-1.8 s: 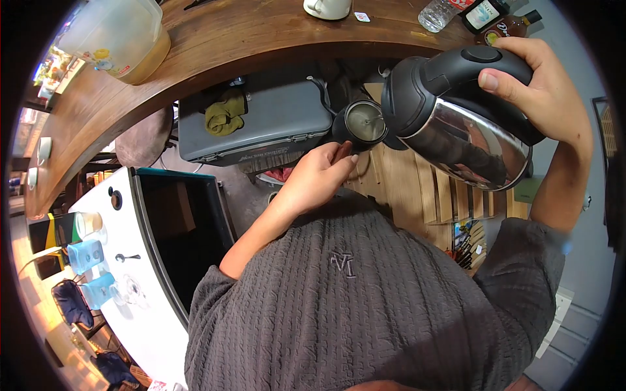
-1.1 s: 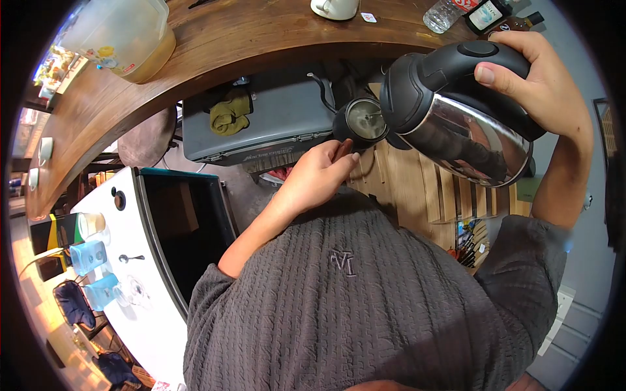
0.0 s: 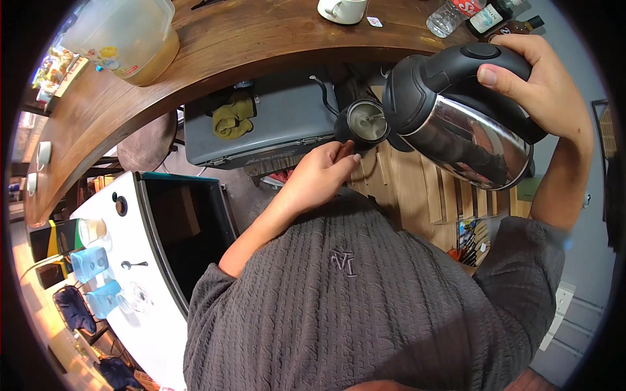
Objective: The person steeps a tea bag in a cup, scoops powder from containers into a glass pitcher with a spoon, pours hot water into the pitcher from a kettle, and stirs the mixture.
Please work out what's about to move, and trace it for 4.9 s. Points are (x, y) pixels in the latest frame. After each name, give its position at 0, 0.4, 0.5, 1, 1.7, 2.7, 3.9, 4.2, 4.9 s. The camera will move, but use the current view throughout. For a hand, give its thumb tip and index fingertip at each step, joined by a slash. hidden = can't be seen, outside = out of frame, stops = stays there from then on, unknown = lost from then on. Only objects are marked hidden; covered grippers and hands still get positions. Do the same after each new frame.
steel electric kettle: (458, 117) (459, 115) (459, 115) (461, 111) (469, 108) (473, 111) (444, 130) (425, 121) (421, 120)
black gooseneck kettle with wooden handle: (362, 124) (363, 121) (364, 121) (368, 116) (381, 115) (386, 119) (373, 118) (375, 118) (370, 124)
left hand: (357, 158)/(344, 168) (358, 154)/(342, 166) (358, 154)/(346, 165) (362, 149)/(346, 163) (372, 147)/(357, 160) (378, 150)/(362, 164) (362, 153)/(354, 163) (360, 153)/(352, 165) (355, 158)/(348, 169)
right hand: (485, 76)/(489, 54) (485, 73)/(491, 51) (486, 72)/(491, 50) (485, 70)/(494, 48) (491, 69)/(496, 48) (496, 74)/(501, 51) (500, 130)/(488, 128) (458, 136)/(454, 139) (442, 140)/(438, 145)

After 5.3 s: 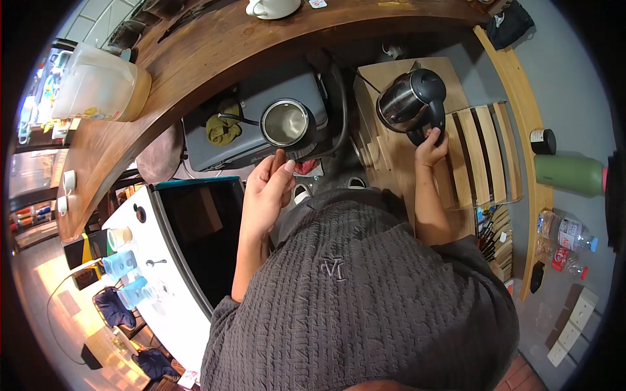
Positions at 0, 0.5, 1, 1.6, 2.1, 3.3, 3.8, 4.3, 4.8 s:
black gooseneck kettle with wooden handle: (289, 126) (258, 146) (177, 230) (151, 257) (142, 242) stops
black kettle lid with wooden knob: (140, 213) (140, 213) (140, 213) (140, 213) (140, 216) (131, 245) stops
left hand: (290, 163)/(287, 170) (268, 184)/(268, 192) (189, 256)/(192, 263) (160, 272)/(165, 277) (147, 252)/(150, 253) (148, 275)/(153, 271) (144, 303)/(145, 297) (144, 306)/(145, 301) (142, 301)/(143, 296)
right hand: (434, 128)/(436, 128) (394, 116)/(408, 114) (261, 149)/(259, 145) (162, 213)/(159, 211) (135, 215)/(130, 215) (128, 252)/(121, 248) (132, 253)/(125, 248) stops

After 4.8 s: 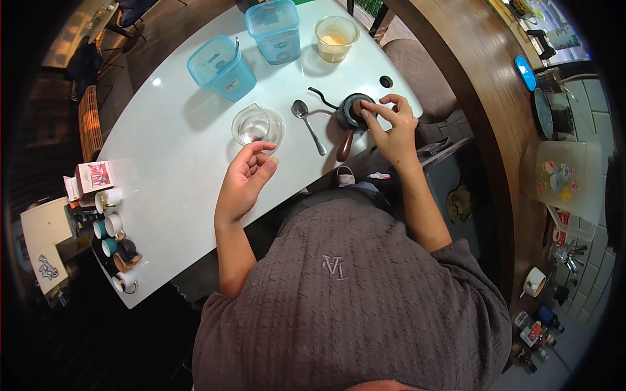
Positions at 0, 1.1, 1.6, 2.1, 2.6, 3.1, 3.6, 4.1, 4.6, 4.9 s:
black gooseneck kettle with wooden handle: (355, 112) (355, 112) (352, 115) (350, 114) (363, 88) (327, 80) (304, 90) stops
black kettle lid with wooden knob: (360, 109) (360, 109) (358, 110) (357, 110) (370, 81) (331, 69) (302, 83) (291, 84) stops
clear glass pitcher: (256, 127) (256, 127) (256, 127) (256, 127) (257, 130) (263, 135) (266, 144) (258, 146) (265, 140) (258, 147)
left hand: (276, 164)/(275, 148) (292, 187)/(289, 176) (222, 202)/(224, 192) (225, 198)/(228, 190) (249, 157)/(258, 161) (254, 163)/(263, 174) (249, 171)/(254, 183) (235, 171)/(241, 182) (244, 168)/(250, 179) (236, 173)/(242, 185)
right hand: (365, 117)/(365, 104) (366, 124)/(391, 94) (348, 141)/(354, 145) (346, 130)/(337, 142) (373, 110)/(369, 126) (352, 100)/(355, 120) (326, 113)/(332, 133) (314, 113)/(320, 134) stops

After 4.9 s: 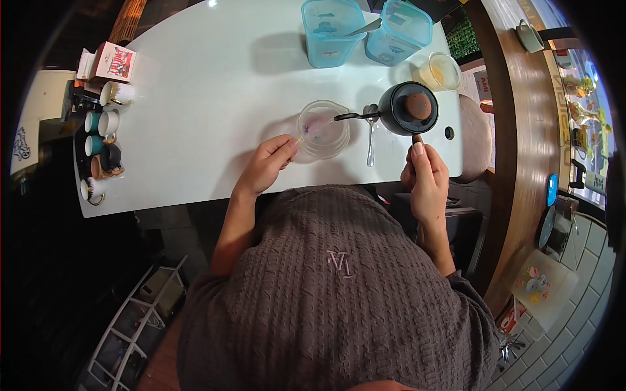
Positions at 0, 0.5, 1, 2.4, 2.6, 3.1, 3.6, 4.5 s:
clear glass pitcher: (323, 128) (330, 132) (318, 134) (304, 133) (312, 131) (319, 124) (316, 130) (329, 130)
left hand: (295, 143)/(293, 158) (298, 146)/(294, 161) (288, 146)/(287, 160) (279, 143)/(279, 159) (287, 144)/(288, 157) (295, 144)/(295, 158) (293, 147)/(294, 160) (306, 150)/(308, 162)

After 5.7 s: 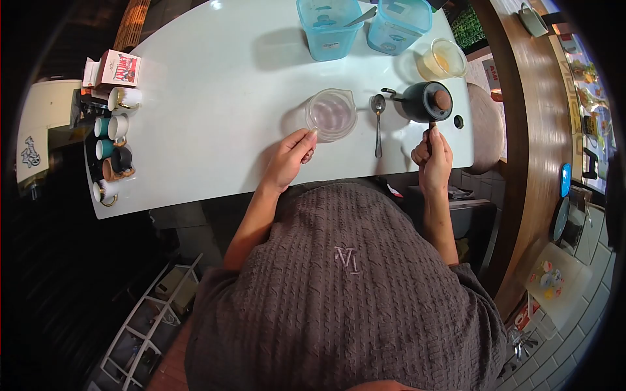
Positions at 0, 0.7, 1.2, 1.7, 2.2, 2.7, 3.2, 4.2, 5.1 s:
black gooseneck kettle with wooden handle: (426, 102) (440, 108) stops
black kettle lid with wooden knob: (440, 100) (452, 106) stops
metal spoon: (379, 123) (379, 123) (379, 123) (376, 118) (357, 104) (336, 104) (332, 110) (325, 102) (339, 99)
left hand: (311, 135)/(313, 148) (311, 130)/(312, 144) (312, 131)/(317, 143) (267, 134)/(278, 141) (267, 133)/(275, 138) (304, 140)/(305, 136) (305, 139)/(307, 135) (309, 135)/(311, 132) (317, 133)/(324, 136)
right hand: (435, 129)/(424, 140) (447, 129)/(435, 138) (384, 146)/(395, 143) (391, 141)/(396, 145) (406, 124)/(398, 117) (346, 109)/(343, 103) (343, 106)/(341, 102) (337, 109)/(333, 102) (346, 104)/(343, 98)

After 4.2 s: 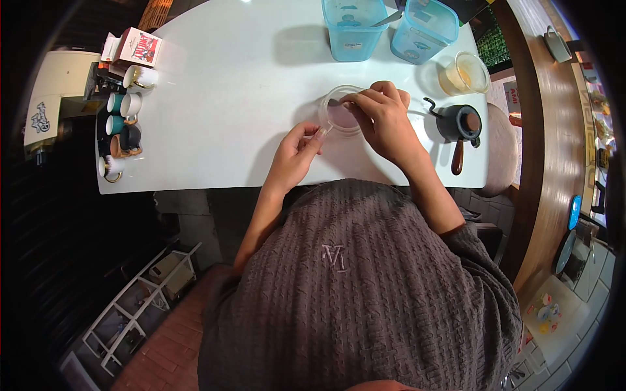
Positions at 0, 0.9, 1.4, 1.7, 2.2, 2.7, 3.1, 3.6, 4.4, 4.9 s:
metal spoon: (340, 102) (355, 99) (351, 100) (348, 119) (354, 122) (356, 118) (346, 122) (339, 112) (356, 115) (356, 113)
left hand: (321, 135)/(323, 133) (328, 134)/(335, 138) (328, 136)/(334, 143) (329, 137)/(335, 142) (328, 136)/(333, 147) (328, 138)/(333, 148) (328, 137)/(334, 148) (329, 138)/(334, 149) (324, 143)/(328, 143) (309, 147)/(315, 145)

